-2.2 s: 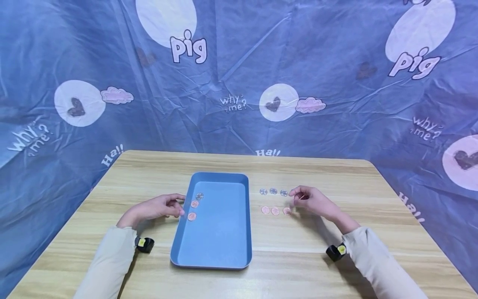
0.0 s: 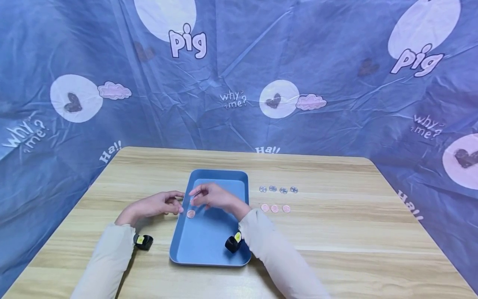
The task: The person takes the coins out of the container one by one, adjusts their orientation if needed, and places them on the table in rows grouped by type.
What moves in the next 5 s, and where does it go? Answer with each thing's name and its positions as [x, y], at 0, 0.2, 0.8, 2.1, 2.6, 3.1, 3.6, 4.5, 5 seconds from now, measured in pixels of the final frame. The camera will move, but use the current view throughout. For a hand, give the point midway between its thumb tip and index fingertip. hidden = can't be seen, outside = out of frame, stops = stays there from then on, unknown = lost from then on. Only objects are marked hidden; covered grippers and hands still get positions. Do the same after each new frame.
copper coin: [190, 213] [190, 213] [190, 214] [192, 214] [188, 210] [194, 198] [230, 183] [290, 200] [296, 206]
right hand: [193, 201] [192, 205] [191, 214] [195, 216] [189, 212] [196, 199] [233, 185] [296, 203] [301, 208]

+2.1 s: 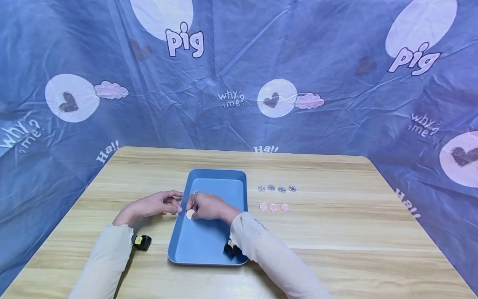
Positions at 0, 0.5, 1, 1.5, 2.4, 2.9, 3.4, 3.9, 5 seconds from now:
copper coin: [190, 214] [186, 210] [192, 198] [229, 183] [289, 200] [294, 205] stops
right hand: [193, 216] [187, 212] [194, 199] [231, 184] [295, 202] [300, 207] [300, 208] [302, 209] [311, 177]

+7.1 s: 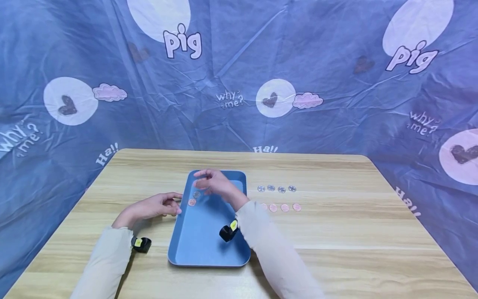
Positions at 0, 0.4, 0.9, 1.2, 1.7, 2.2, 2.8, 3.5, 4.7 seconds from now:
copper coin: [192, 202] [192, 202] [192, 203] [191, 202] [192, 204] [193, 205] [192, 191] [244, 177] [309, 202]
right hand: [197, 181] [192, 196] [193, 204] [193, 205] [194, 208] [192, 207] [193, 191] [248, 178] [314, 203]

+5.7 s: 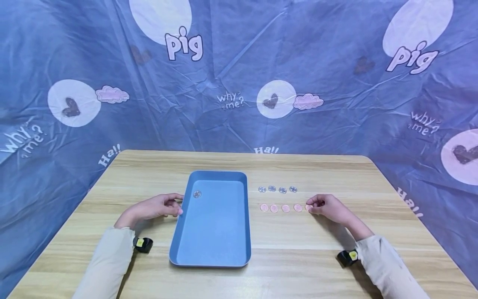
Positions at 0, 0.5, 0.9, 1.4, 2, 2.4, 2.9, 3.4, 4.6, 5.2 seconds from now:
right hand: [313, 211] [316, 193] [309, 179] [286, 160] [227, 154] [206, 167] [200, 178] [200, 187] [202, 199] [203, 199]

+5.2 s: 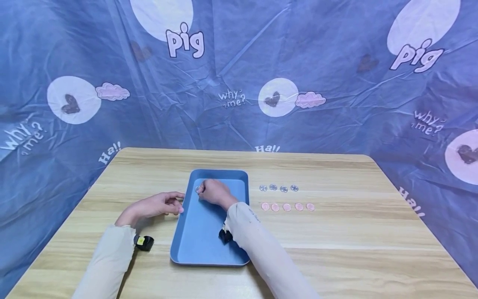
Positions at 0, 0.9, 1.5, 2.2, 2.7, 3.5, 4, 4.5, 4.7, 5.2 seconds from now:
silver coin: [199, 190] [199, 191] [198, 192] [199, 197] [200, 196] [226, 153] [261, 145] [286, 159] [294, 169] [303, 183]
right hand: [204, 198] [201, 191] [199, 193] [203, 200] [201, 197] [230, 154] [268, 145] [293, 159] [300, 170] [310, 184]

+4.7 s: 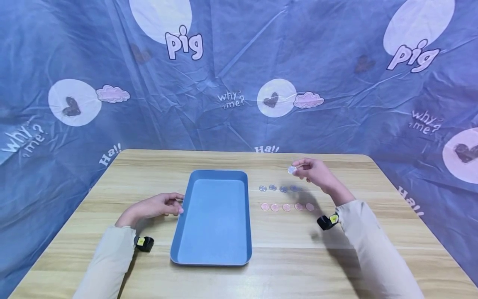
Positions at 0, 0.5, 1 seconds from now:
silver coin: [293, 169] [302, 183] [304, 186]
right hand: [299, 170] [309, 184] [311, 188]

